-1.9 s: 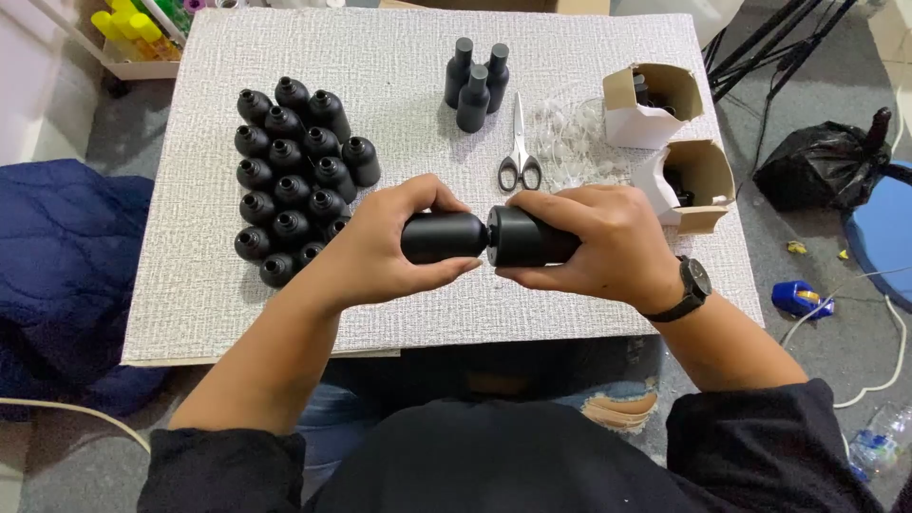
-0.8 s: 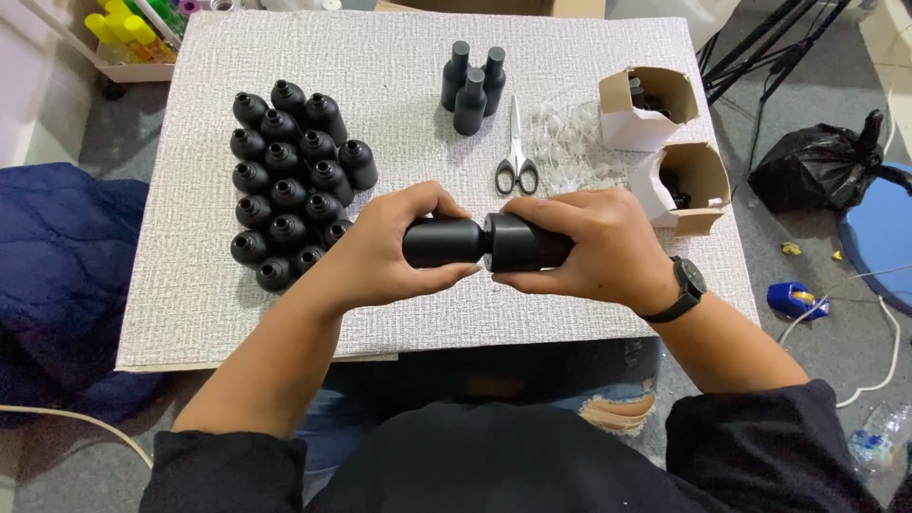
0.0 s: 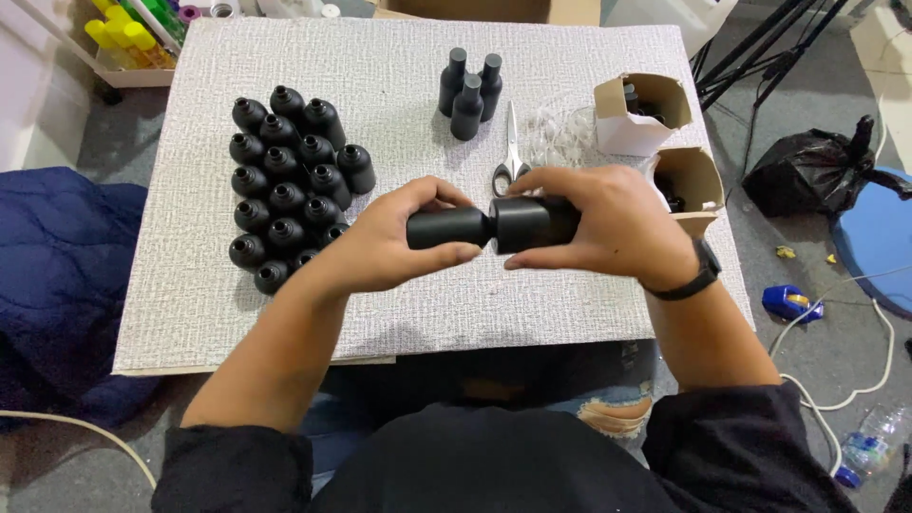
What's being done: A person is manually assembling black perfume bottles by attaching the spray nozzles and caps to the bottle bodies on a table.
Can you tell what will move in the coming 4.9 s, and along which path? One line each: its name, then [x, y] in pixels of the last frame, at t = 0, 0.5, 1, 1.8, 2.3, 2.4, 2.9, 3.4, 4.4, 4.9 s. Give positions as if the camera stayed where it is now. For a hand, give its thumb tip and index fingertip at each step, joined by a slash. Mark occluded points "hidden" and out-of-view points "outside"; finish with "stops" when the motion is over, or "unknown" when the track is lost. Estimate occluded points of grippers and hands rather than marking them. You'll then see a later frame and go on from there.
black perfume bottle with spray nozzle: [447, 228] [441, 234] [432, 255] [438, 263] [437, 271] [435, 273] [439, 254] [434, 256] stops
black cylindrical crimping tool: [542, 224] [535, 228] [526, 249] [529, 262] [527, 269] [523, 271] [527, 244] stops
left hand: [471, 252]/[469, 206] [459, 263]/[468, 222] [456, 253]/[440, 278] [464, 282]/[459, 268] [456, 298]/[456, 267] [456, 299]/[454, 268] [439, 249]/[451, 238] [458, 262]/[457, 268] [460, 281]/[457, 246] [440, 256]/[450, 254]
right hand: [514, 266]/[511, 195] [504, 260]/[509, 199] [478, 269]/[491, 222] [491, 283]/[501, 233] [489, 298]/[495, 241] [485, 303]/[490, 245] [493, 270]/[497, 220] [483, 267]/[497, 226] [485, 276]/[491, 226] [484, 263]/[492, 224]

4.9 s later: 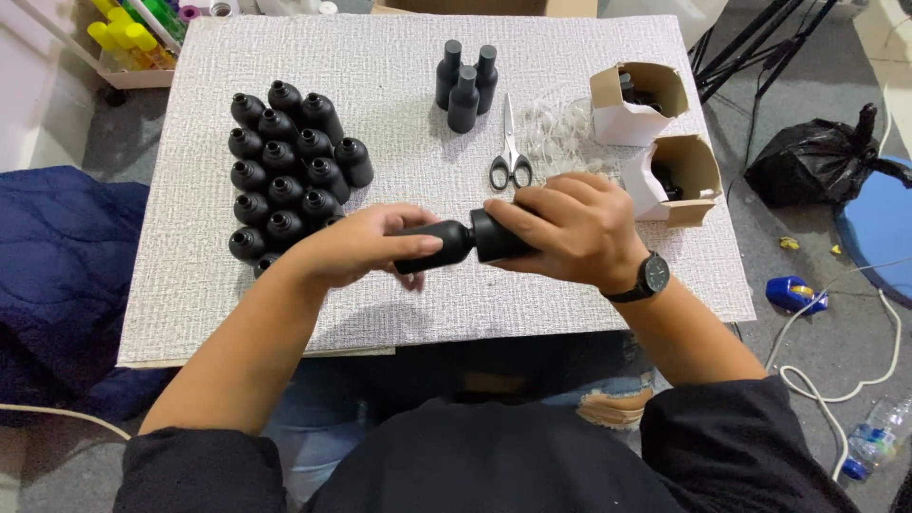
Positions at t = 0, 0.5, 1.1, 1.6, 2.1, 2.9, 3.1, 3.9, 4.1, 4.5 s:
black perfume bottle with spray nozzle: [430, 245] [431, 254] [429, 268] [440, 245] [431, 265] [445, 267] [430, 238] [454, 213] [455, 204] [452, 162]
black cylindrical crimping tool: [520, 232] [519, 247] [515, 264] [528, 242] [525, 261] [531, 264] [601, 231] [624, 225] stops
left hand: [437, 243]/[448, 242] [456, 271]/[445, 278] [445, 294]/[446, 266] [462, 294]/[451, 197] [454, 261]/[437, 286] [460, 291]/[459, 260] [445, 260]/[444, 226] [453, 217]/[450, 190] [450, 204]/[452, 172] [434, 144]/[455, 122]
right hand: [481, 249]/[488, 210] [478, 265]/[488, 223] [477, 295]/[484, 238] [493, 273]/[499, 216] [484, 282]/[493, 234] [495, 293]/[499, 242] [574, 259]/[591, 200] [623, 248]/[628, 201] [581, 223]/[591, 177] [462, 168]/[470, 125]

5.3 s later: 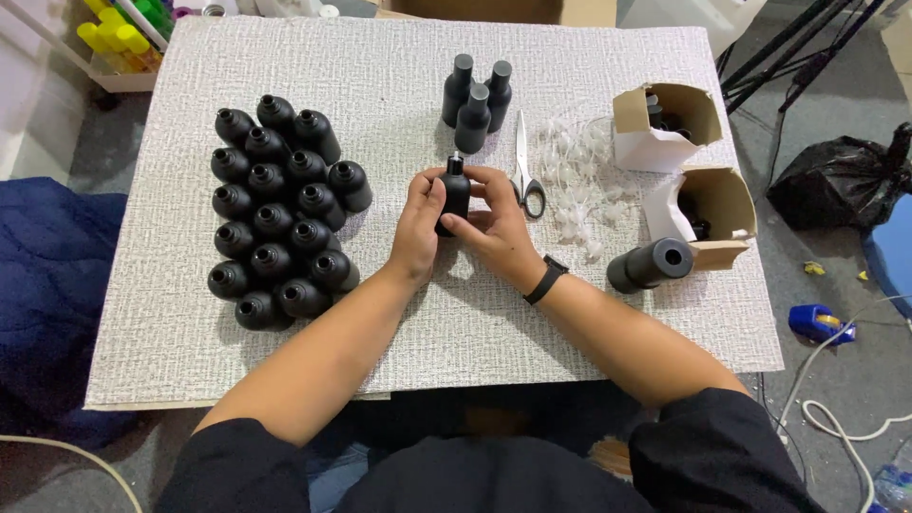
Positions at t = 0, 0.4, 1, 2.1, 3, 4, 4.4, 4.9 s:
left hand: [433, 181]/[446, 176] [434, 178]/[447, 174] [449, 183]/[448, 177] [459, 188]/[456, 162] [468, 187]/[458, 159] [475, 189]/[456, 159] [472, 186]/[458, 161] [458, 175]/[462, 158]
right hand: [444, 216]/[461, 171] [453, 210]/[462, 169] [456, 210]/[470, 171] [484, 198]/[470, 171] [470, 198]/[479, 167] stops

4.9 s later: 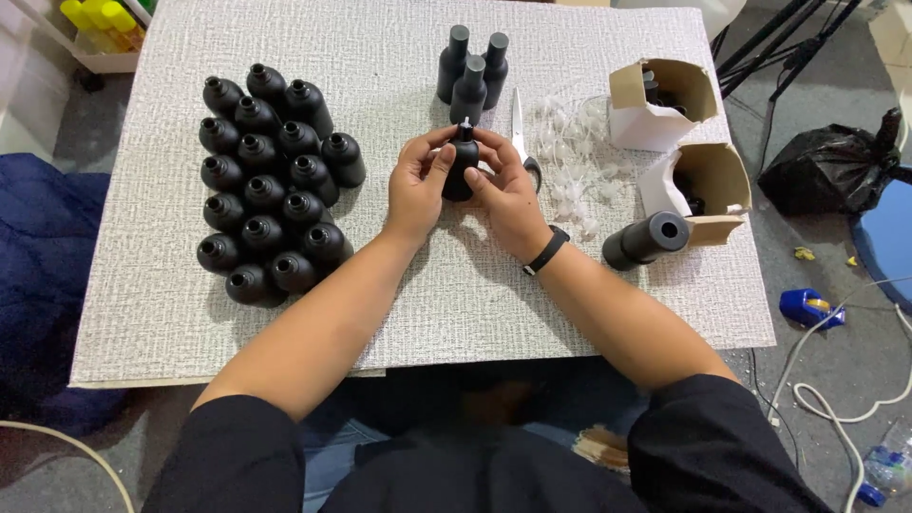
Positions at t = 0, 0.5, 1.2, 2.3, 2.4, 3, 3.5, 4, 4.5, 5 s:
left hand: [452, 145]/[456, 129] [449, 145]/[457, 130] [455, 146]/[459, 134] [462, 153]/[459, 129] [461, 153]/[460, 129] [461, 154]/[459, 130] [453, 163]/[455, 138] [448, 159]/[457, 138] [457, 166]/[455, 142] [458, 167]/[456, 141]
right hand: [468, 170]/[473, 132] [471, 169]/[473, 134] [459, 173]/[472, 134] [471, 165]/[475, 134] [470, 166]/[476, 135] [463, 172]/[476, 129] [476, 178]/[474, 147] [467, 190]/[468, 148] [453, 197]/[464, 150] [448, 204]/[463, 147]

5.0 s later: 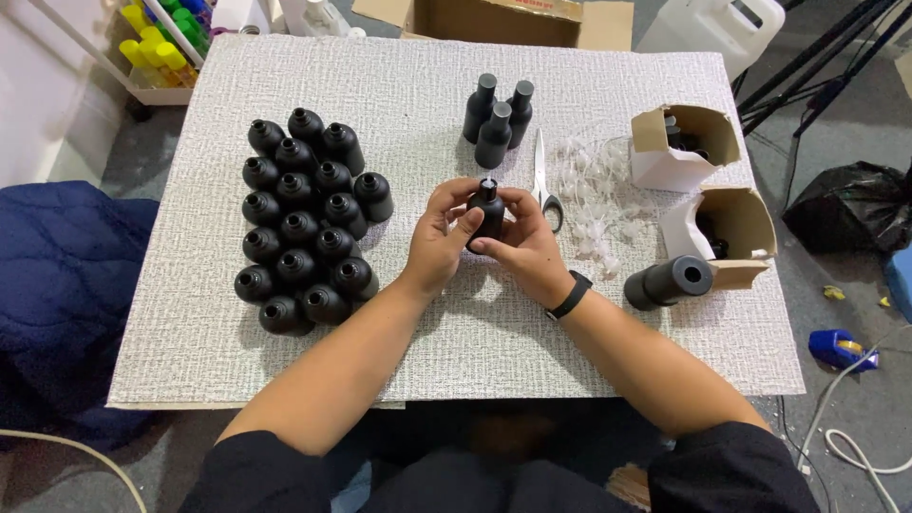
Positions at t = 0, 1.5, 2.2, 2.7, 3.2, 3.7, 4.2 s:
left hand: [484, 210]/[483, 185] [471, 198]/[481, 182] [468, 201]/[480, 192] [468, 199]/[485, 197] [457, 194]/[480, 193] [465, 202]/[477, 194] [485, 228]/[485, 184]
right hand: [472, 245]/[489, 191] [482, 233]/[496, 191] [477, 245]/[483, 201] [473, 252]/[486, 208] [489, 240]/[482, 202] [471, 255]/[480, 200] [493, 240]/[493, 203]

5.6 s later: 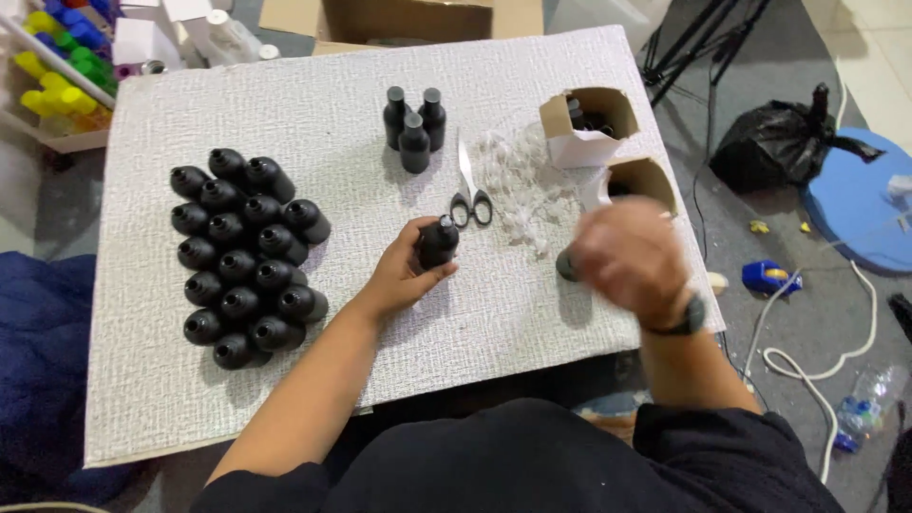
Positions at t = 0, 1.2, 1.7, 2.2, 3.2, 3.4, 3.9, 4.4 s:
black perfume bottle with spray nozzle: [437, 244] [441, 248] [442, 249] [441, 246] [422, 228] [412, 223] stops
left hand: [460, 274]/[446, 227] [457, 271]/[448, 236] [456, 271]/[449, 237] [455, 271]/[447, 236] [425, 246]/[418, 205] [397, 229]/[403, 203] [386, 224]/[401, 202] [393, 224]/[407, 210]
right hand: [562, 250]/[559, 243] [617, 201]/[621, 195] [623, 196]/[619, 189] [628, 213]/[617, 207] [616, 192]/[611, 187] [617, 194]/[612, 188] [626, 187]/[621, 173] [651, 180]/[630, 178]

